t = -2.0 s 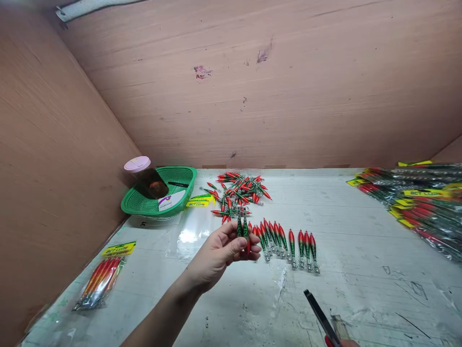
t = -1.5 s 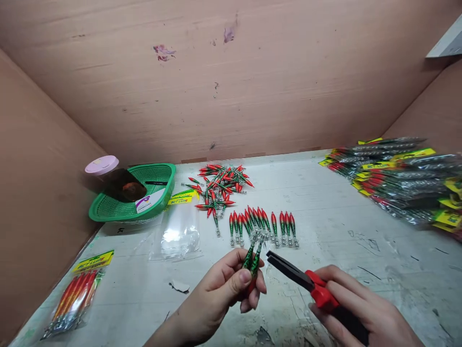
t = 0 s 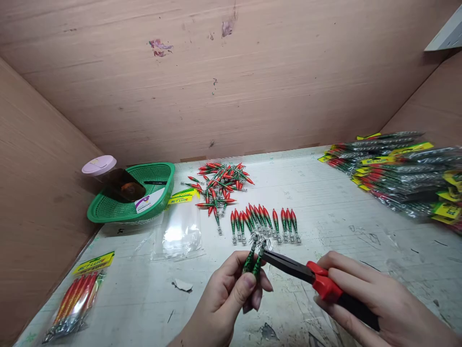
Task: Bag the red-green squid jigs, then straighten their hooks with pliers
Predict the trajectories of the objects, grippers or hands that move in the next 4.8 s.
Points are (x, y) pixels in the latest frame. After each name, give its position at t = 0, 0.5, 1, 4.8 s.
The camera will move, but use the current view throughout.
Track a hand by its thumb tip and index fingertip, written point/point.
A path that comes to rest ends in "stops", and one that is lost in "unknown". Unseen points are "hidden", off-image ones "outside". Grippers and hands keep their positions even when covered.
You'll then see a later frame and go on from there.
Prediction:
left hand: (256, 271)/(265, 269) (259, 281)/(267, 283) (245, 283)/(259, 280) (194, 169)/(191, 170)

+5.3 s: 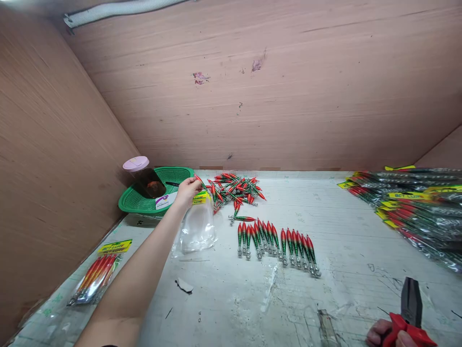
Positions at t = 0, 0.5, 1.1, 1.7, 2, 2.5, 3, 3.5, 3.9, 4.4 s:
red and black pliers: hidden (367, 297) (280, 259) (284, 265) (285, 264) (287, 264) (287, 262) (306, 258) (338, 239) (342, 282)
red-green squid jig: (203, 185) (208, 191) (252, 269) (259, 294) (263, 298) (253, 275) (239, 264) (244, 281) (254, 283) (252, 285)
red-green squid jig: hidden hidden (265, 298) (277, 306) (280, 305) (287, 304) (288, 301) (299, 297) (333, 262) (312, 256)
left hand: (204, 177)/(204, 177) (211, 192)/(206, 192) (257, 260)/(253, 253) (268, 284)/(267, 272) (271, 290)/(269, 278) (255, 265)/(255, 255) (245, 259)/(241, 248) (250, 271)/(247, 261) (257, 280)/(247, 278) (252, 286)/(253, 295)

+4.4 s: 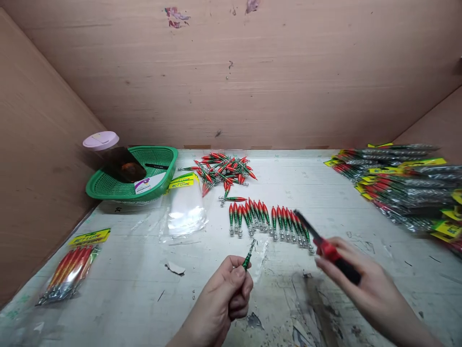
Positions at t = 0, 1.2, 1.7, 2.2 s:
red and black pliers: (328, 251) (309, 309) (302, 303) (302, 303)
red-green squid jig: (246, 262) (251, 280) (244, 279) (244, 281)
left hand: (247, 264)/(247, 271) (248, 289)/(259, 283) (241, 264)/(248, 286) (239, 267)/(245, 292)
right hand: (316, 257)/(317, 264) (310, 323)/(316, 341) (300, 317)/(297, 328) (298, 313)/(297, 326)

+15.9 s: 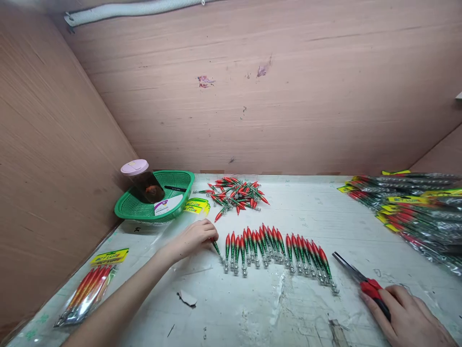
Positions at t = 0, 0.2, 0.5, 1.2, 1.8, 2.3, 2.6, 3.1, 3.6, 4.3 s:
red-green squid jig: hidden hidden hidden (221, 207) (211, 192) (235, 213) (238, 218) (246, 228) (207, 240) (215, 250)
red-green squid jig: hidden hidden hidden (265, 198) (271, 190) (270, 208) (270, 220) (265, 236) (319, 234) (347, 261)
left hand: (217, 238)/(215, 245) (219, 238)/(219, 245) (216, 243)/(221, 248) (220, 208)/(217, 204) (210, 181)/(210, 180) (233, 202)/(234, 201) (239, 208)/(240, 205) (253, 221)/(247, 218) (220, 230)/(214, 225) (220, 249)/(219, 237)

